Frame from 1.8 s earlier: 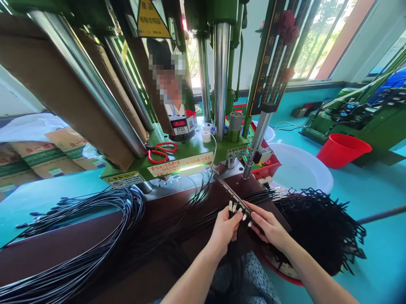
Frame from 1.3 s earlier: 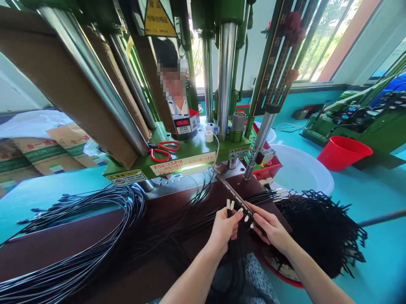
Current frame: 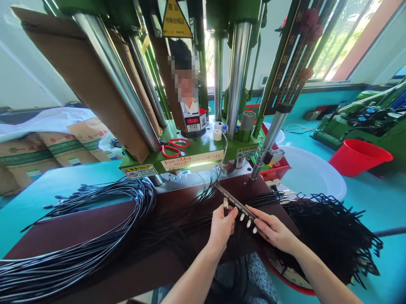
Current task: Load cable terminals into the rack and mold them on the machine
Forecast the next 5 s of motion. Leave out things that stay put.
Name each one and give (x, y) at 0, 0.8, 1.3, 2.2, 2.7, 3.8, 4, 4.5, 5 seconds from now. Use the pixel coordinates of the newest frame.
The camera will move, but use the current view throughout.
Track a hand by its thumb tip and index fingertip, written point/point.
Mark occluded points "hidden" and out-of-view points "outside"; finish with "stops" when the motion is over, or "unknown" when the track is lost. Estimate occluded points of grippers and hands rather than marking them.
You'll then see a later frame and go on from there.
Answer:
metal terminal rack: (237, 204) (238, 205) (240, 206) (248, 204) (221, 192) stops
bunch of black cables with terminals: (236, 222) (237, 224) (238, 227) (247, 225) (222, 208) (222, 205) stops
left hand: (240, 205)/(233, 213) (235, 202)/(228, 218) (226, 198)/(224, 213) (235, 229)/(232, 218) (197, 226)/(200, 229) (193, 182)/(195, 186) stops
right hand: (254, 220)/(245, 207) (257, 219)/(245, 208) (258, 219)/(247, 208) (265, 213)/(257, 205) (232, 190)/(224, 190) (237, 181)/(231, 183) (236, 180)/(232, 182) unknown

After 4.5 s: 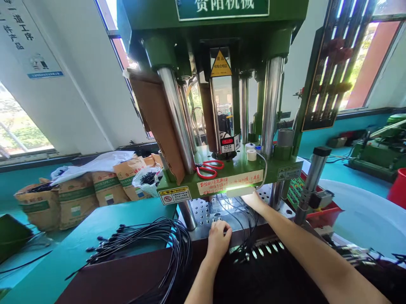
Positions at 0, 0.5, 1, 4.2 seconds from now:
bunch of black cables with terminals: (263, 259) (263, 259) (263, 259) (259, 268)
left hand: (228, 229)/(231, 232) (228, 227)/(230, 231) (227, 215)/(224, 213) (180, 240)/(178, 250)

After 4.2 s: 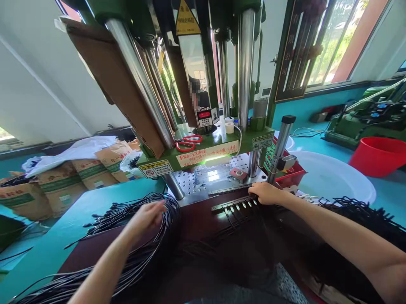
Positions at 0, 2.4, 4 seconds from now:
bunch of black cables with terminals: (237, 220) (228, 187) (225, 189)
left hand: (168, 205)/(166, 212) (208, 168)/(208, 171) (212, 167)/(215, 167)
right hand: (261, 195)/(252, 196) (222, 166)/(222, 165) (216, 164)/(215, 166)

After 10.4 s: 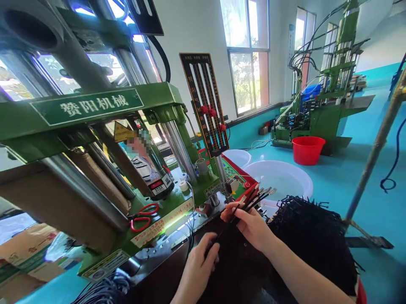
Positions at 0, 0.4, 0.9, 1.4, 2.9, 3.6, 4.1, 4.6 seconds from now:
bunch of black cables with terminals: (244, 208) (248, 209) (229, 248) (208, 286) (213, 265) (201, 264) (207, 259) (204, 261)
left hand: (218, 243)/(221, 241) (234, 215)/(238, 218) (248, 267)/(258, 270) (229, 263)/(239, 270) (235, 251)/(234, 262) (219, 249)/(223, 257) (232, 251)/(228, 259) unknown
right hand: (235, 208)/(229, 206) (239, 211)/(229, 205) (232, 262)/(222, 271) (211, 258)/(201, 267) (237, 240)/(231, 234) (236, 242)/(231, 235) (234, 245)/(228, 239) (235, 242)/(232, 234)

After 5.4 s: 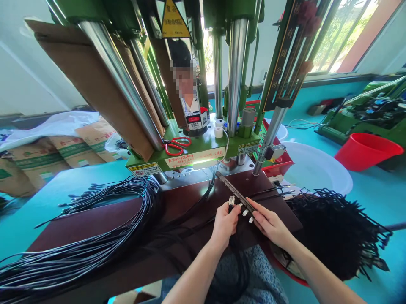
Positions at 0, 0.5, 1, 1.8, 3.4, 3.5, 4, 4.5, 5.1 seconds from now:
metal terminal rack: (238, 195) (237, 197) (232, 200) (234, 201) (238, 186) (232, 181) (213, 182) (218, 183) (219, 183)
bunch of black cables with terminals: (233, 209) (232, 215) (232, 220) (234, 222) (239, 204) (234, 199) (219, 200) stops
right hand: (253, 212)/(245, 199) (255, 211)/(244, 201) (252, 215)/(242, 204) (254, 214)/(244, 204) (256, 188)/(250, 183) (250, 182)/(243, 180) (233, 178)/(226, 178) (230, 182)/(220, 180) (232, 177)/(225, 177)

